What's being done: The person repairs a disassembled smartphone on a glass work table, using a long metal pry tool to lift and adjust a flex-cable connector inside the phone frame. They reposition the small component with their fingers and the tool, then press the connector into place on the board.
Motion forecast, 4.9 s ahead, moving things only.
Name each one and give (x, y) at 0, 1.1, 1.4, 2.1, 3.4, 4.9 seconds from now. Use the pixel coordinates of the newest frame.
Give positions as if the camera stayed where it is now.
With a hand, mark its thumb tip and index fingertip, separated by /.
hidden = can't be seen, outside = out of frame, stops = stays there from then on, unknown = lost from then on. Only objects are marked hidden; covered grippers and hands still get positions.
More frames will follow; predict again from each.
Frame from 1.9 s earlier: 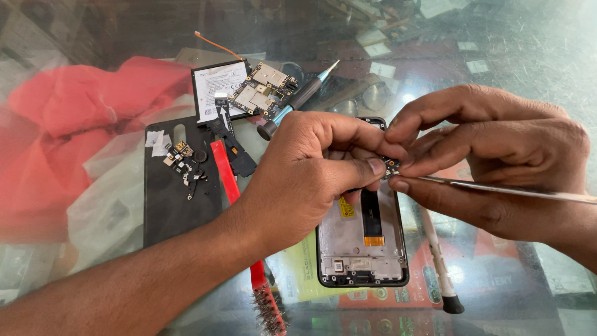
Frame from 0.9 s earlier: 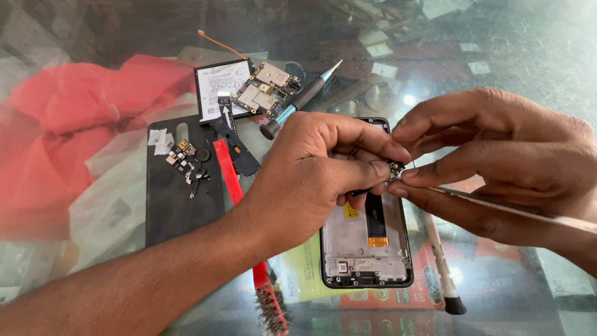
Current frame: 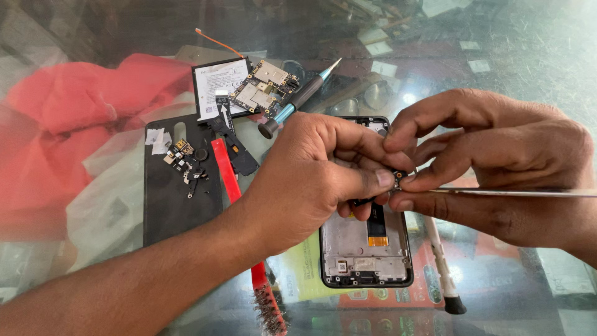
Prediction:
long metal tweezers / pry tool: (513, 192) (506, 162) (501, 171) (511, 156) (459, 168) (424, 175)
small black circuit board: (390, 183) (374, 168) (375, 169) (382, 175) (355, 129) (333, 133)
open smartphone frame: (365, 217) (365, 217) (365, 217) (365, 217) (348, 170) (348, 171)
left hand: (388, 178)/(401, 171) (374, 153)/(391, 148) (374, 154)/(392, 148) (386, 168)/(403, 158) (355, 136)/(369, 111) outside/(97, 319)
right hand: (405, 196)/(411, 189) (441, 165)/(423, 155) (427, 174)/(429, 169) (444, 186)/(446, 181) (389, 170)/(383, 138) (357, 161)/(346, 135)

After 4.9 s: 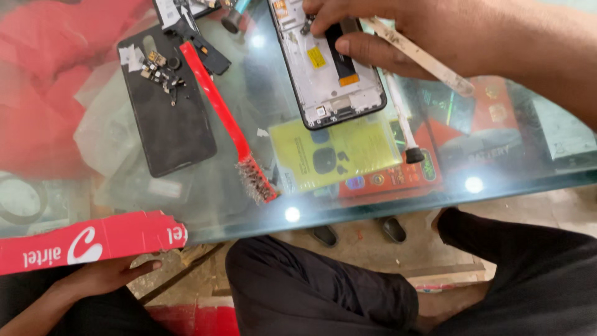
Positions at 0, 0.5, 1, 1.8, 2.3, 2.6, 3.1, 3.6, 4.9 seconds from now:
long metal tweezers / pry tool: (410, 50) (411, 49) (418, 48) (414, 48) (452, 45) (449, 41) (448, 50) (455, 16) (488, 56)
small black circuit board: (309, 23) (317, 28) (322, 27) (321, 27) (335, 22) (337, 9) outside (354, 76) (366, 96)
open smartphone frame: (325, 54) (331, 55) (333, 53) (333, 54) (343, 54) (344, 51) (345, 49) (348, 19) (343, 21)
left hand: (156, 266)/(151, 253) (152, 263)/(145, 254) (149, 263)/(141, 256) (147, 220)/(141, 219) (306, 4)/outside (318, 28)/(317, 23) (321, 2)/(318, 4) (329, 85)/(342, 74) (325, 98)/(343, 94)
right hand: (339, 51)/(324, 24) (349, 63)/(331, 36) (354, 63)/(333, 36) (351, 59)/(333, 34) (372, 67)/(384, 19) (374, 63)/(397, 20) (373, 55)/(409, 33) (375, 35)/(399, 4) (402, 96)/(388, 76)

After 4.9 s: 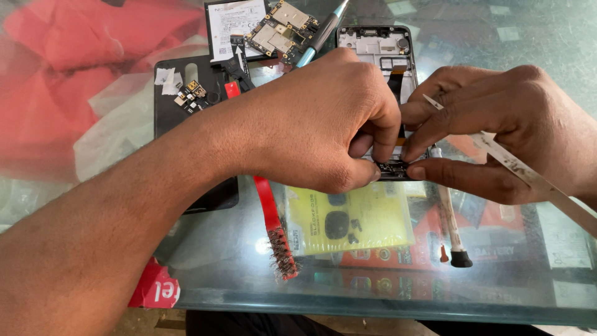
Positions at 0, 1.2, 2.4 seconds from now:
long metal tweezers / pry tool: (515, 165) (504, 180) (504, 188)
left hand: (352, 164)/(370, 164) (356, 160)/(366, 159) (363, 178)/(353, 168)
right hand: (422, 177)/(413, 155) (415, 174)/(408, 155) (411, 181)/(387, 152)

